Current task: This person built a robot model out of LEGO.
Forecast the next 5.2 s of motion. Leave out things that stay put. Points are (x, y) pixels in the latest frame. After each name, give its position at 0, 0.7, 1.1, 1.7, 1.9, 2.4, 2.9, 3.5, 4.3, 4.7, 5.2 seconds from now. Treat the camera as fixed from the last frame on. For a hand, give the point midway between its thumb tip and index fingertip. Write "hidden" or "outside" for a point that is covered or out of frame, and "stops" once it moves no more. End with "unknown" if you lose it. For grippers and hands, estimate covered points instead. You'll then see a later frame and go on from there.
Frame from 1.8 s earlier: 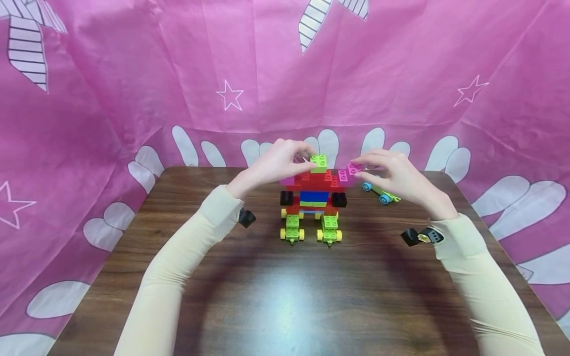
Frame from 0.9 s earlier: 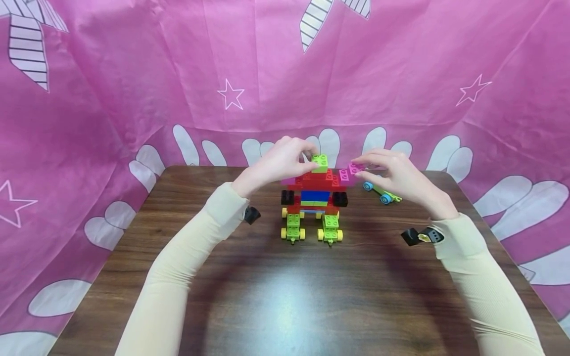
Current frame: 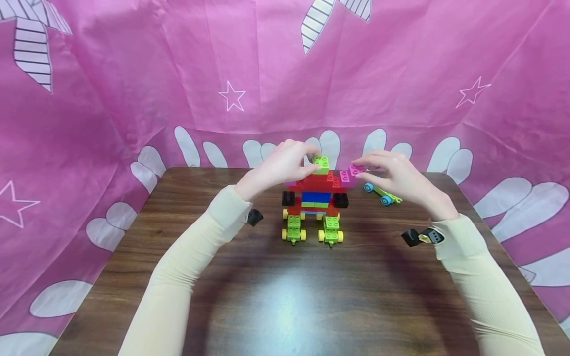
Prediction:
left hand: (327, 164) (331, 165) (332, 164) (328, 164) (325, 164) (304, 162) (289, 167) (285, 171) stops
right hand: (363, 173) (363, 173) (362, 173) (363, 172) (363, 173) (365, 173) (371, 173) (383, 170) (392, 175) (390, 184) (388, 189)

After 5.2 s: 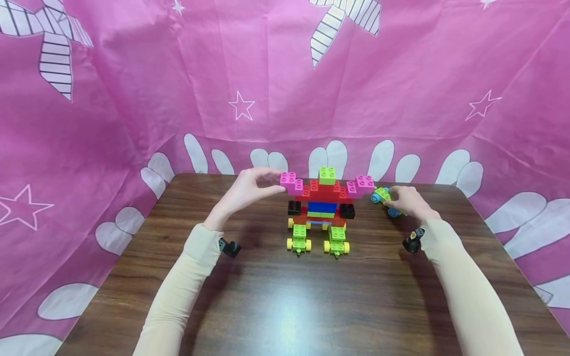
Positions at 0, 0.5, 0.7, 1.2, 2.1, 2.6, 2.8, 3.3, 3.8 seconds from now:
lime green LEGO car base with blue wheels: (389, 202) (392, 207) (395, 208) (402, 194) (390, 156) (360, 161) (349, 163) (331, 169) (326, 171)
right hand: (395, 199) (400, 205) (402, 205) (411, 190) (397, 154) (364, 159) (353, 160) (335, 167) (331, 169)

